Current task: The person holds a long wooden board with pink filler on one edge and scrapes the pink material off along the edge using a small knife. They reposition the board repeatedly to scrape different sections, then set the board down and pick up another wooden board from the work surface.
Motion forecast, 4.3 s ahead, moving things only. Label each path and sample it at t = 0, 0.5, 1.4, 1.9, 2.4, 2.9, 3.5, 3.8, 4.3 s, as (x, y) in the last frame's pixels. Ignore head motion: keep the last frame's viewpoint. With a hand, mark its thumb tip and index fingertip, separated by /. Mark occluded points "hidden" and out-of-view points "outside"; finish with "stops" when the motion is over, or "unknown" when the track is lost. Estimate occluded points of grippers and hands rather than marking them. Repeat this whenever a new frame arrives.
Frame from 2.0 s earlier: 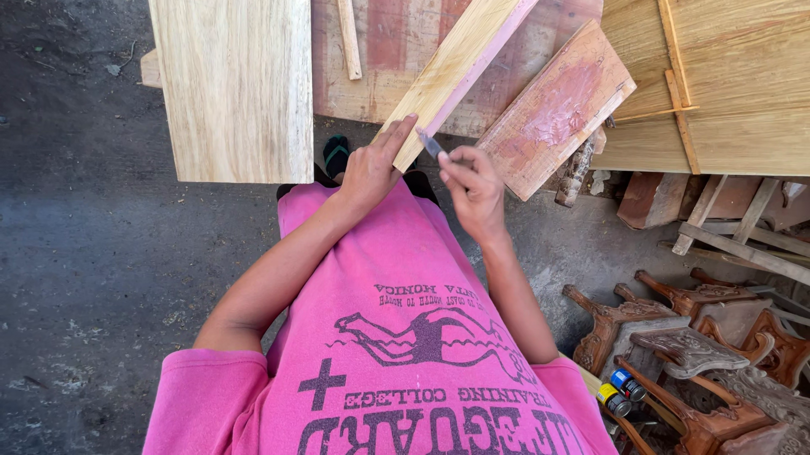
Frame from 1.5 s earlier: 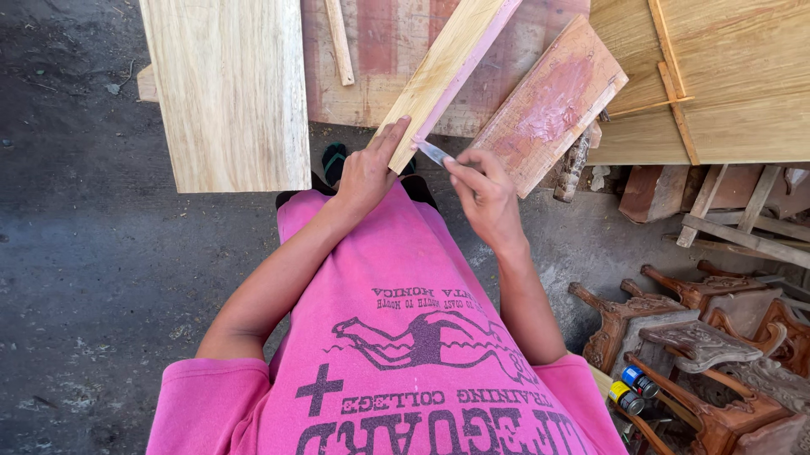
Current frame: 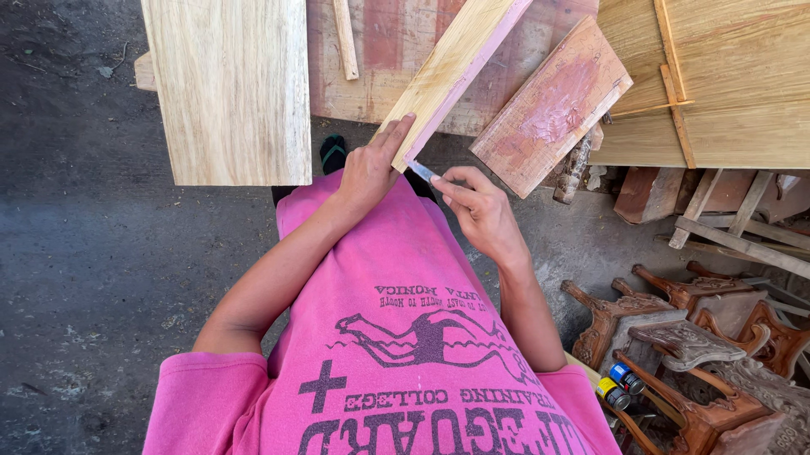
long wooden board with pink-coated edge: (461, 53) (459, 57) (458, 61) (459, 65) (458, 67) (455, 73) (453, 75) (449, 72) (456, 72)
small knife with dark handle: (432, 178) (457, 178) (448, 176) (436, 178) (453, 181) (434, 182) (430, 176) (452, 186) (435, 185)
right hand: (450, 196)/(437, 178) (460, 198)/(456, 180) (465, 198)/(454, 180) (456, 203)/(446, 182) (464, 202)/(457, 183) (449, 203)/(437, 185) (439, 199)/(434, 184) (462, 210)/(459, 192) (447, 209)/(438, 189)

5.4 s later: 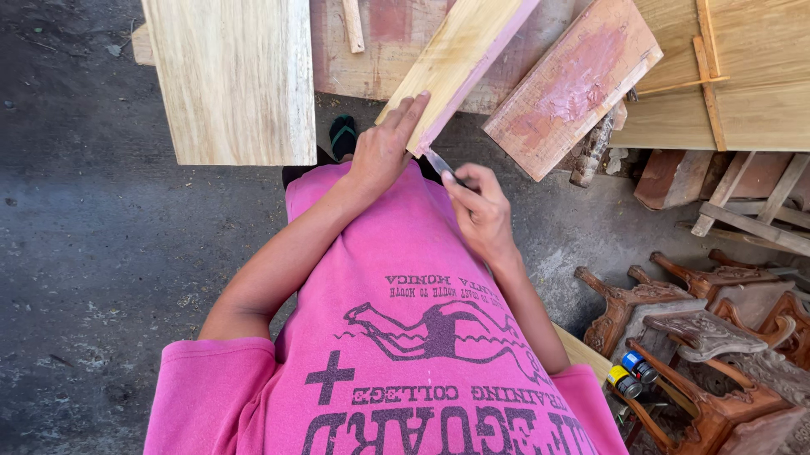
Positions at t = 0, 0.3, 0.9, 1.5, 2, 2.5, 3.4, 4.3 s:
long wooden board with pink-coated edge: (471, 40) (471, 45) (472, 43) (483, 42) (479, 31) stops
small knife with dark handle: (443, 168) (471, 137) (440, 172) (474, 132) (489, 134) (488, 77) (481, 114) (494, 117)
left hand: (417, 141)/(423, 88) (420, 143)/(424, 90) (419, 141)/(426, 88) (422, 147)/(425, 91) (419, 137)/(420, 83) (402, 133)/(416, 82) (406, 136)/(417, 85) (410, 136)/(420, 85)
right hand: (452, 191)/(445, 172) (479, 170)/(478, 147) (458, 198)/(443, 177) (481, 136)/(489, 132) (502, 151)/(498, 130) (482, 105)/(490, 82) (497, 135)/(495, 114) (505, 143)/(503, 123)

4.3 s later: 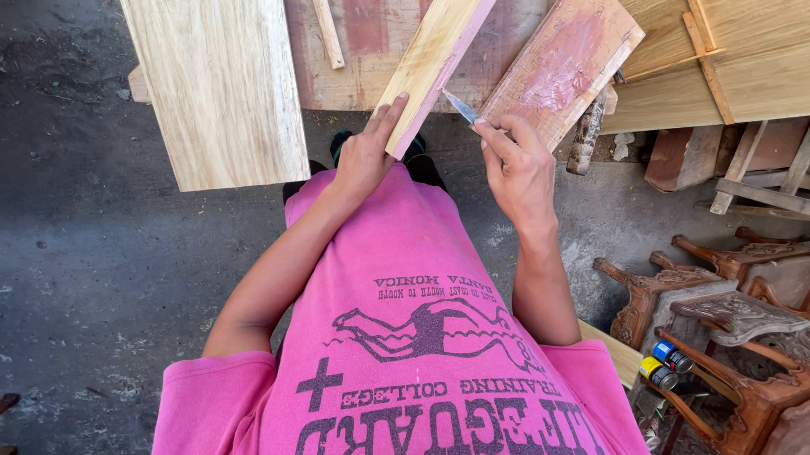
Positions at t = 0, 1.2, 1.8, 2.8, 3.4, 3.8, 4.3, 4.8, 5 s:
small knife with dark handle: (471, 116) (518, 132) (591, 114) (585, 112) (583, 113) (539, 129) (489, 56) (454, 111) (448, 125)
right hand: (485, 140)/(480, 121) (530, 147)/(531, 128) (582, 118)/(588, 101) (583, 123)/(587, 107) (581, 125)/(586, 110) (536, 130)/(539, 109) (498, 91)/(497, 67) (466, 138)/(459, 118) (461, 153)/(454, 132)

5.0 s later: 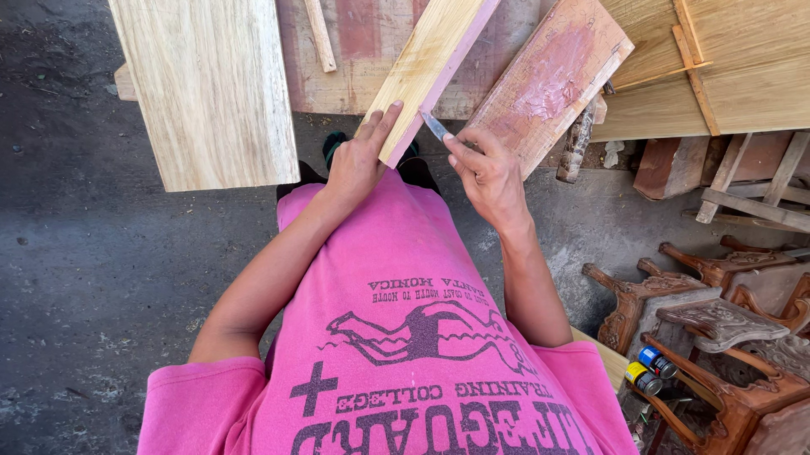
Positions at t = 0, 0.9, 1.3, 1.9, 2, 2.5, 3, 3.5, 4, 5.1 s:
long wooden board with pink-coated edge: (445, 39) (436, 43) (440, 41) (442, 36) (441, 38) (441, 36) (449, 18) (457, 5) outside outside
small knife with dark handle: (440, 131) (453, 103) (441, 130) (441, 131) (435, 150) (446, 140) (479, 52) (474, 56) (548, 4) (490, 15)
left hand: (392, 148)/(394, 100) (389, 146)/(394, 98) (390, 147)/(394, 98) (390, 145)/(394, 96) (391, 146)/(393, 96) (389, 145)/(393, 97) (387, 142)/(392, 94) (379, 143)/(386, 94) (369, 143)/(374, 94) (362, 149)/(359, 106)
right hand: (453, 159)/(446, 138) (466, 136)/(463, 114) (458, 157)/(449, 136) (460, 157)/(453, 136) (459, 168)/(450, 149) (465, 161)/(459, 143) (474, 86)/(479, 61) (486, 95)/(482, 70) (546, 31)/(552, 5) (500, 48)/(494, 20)

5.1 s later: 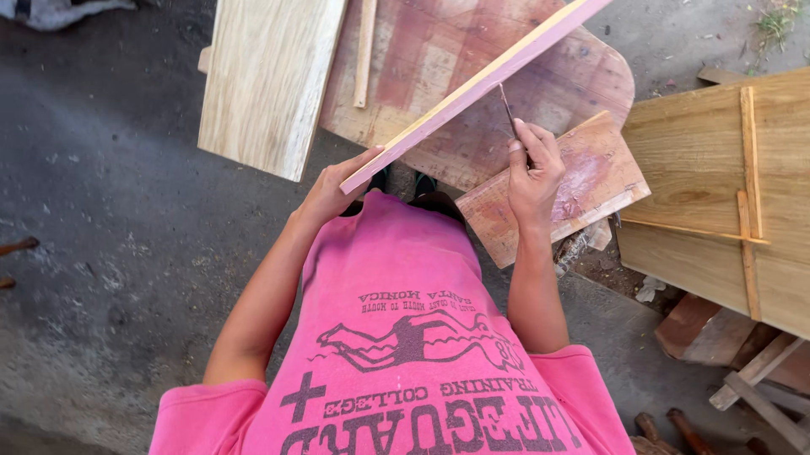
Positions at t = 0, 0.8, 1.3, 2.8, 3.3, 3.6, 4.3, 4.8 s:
long wooden board with pink-coated edge: (487, 78) (488, 83) (490, 85) (495, 100) (501, 109) (496, 125) (491, 117) (490, 81)
small knife with dark handle: (510, 116) (442, 152) (466, 158) (398, 158) (454, 197) (426, 207) (423, 187) (548, 270)
left hand: (369, 180)/(379, 145) (382, 178)/(394, 143) (389, 181)/(402, 144) (408, 191)/(409, 151) (406, 198)/(413, 158) (403, 196)/(417, 162) (394, 196)/(407, 157) (377, 174)/(388, 142)
right hand: (511, 146)/(511, 121) (443, 175)/(443, 158) (470, 189)/(468, 168) (418, 191)/(402, 164) (464, 221)/(466, 201) (431, 214)/(440, 211) (429, 206)/(437, 189) (535, 263)/(541, 267)

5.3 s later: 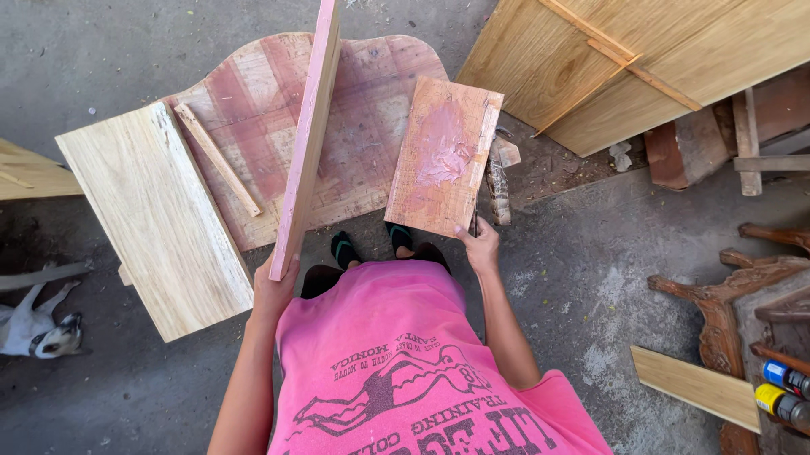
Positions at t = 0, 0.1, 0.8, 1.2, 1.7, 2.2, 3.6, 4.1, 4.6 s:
long wooden board with pink-coated edge: (311, 130) (309, 132) (312, 138) (303, 137) (297, 163) (301, 151) (296, 139) (303, 137) (303, 135)
small knife with dark handle: (475, 222) (476, 222) (459, 155) (443, 151) (446, 158) (448, 148) (452, 183) (462, 183) hidden
small mixing board smeared with pink filler: (444, 155) (445, 155) (413, 119) (406, 122) stops
left hand: (297, 256)/(288, 238) (296, 258)/(288, 241) (302, 252)/(287, 230) (318, 244)/(307, 232) (312, 244)/(316, 229) (324, 245)/(318, 237) (310, 241)/(308, 236) (317, 243)/(316, 235) (318, 238)/(316, 231)
right hand: (451, 219)/(457, 206) (454, 220)/(459, 204) (445, 157)/(460, 137) (435, 164)/(444, 137) (387, 193)/(384, 179) (441, 160)/(462, 138) (444, 179)/(459, 184) (454, 165)/(470, 167) (441, 161)/(439, 166)

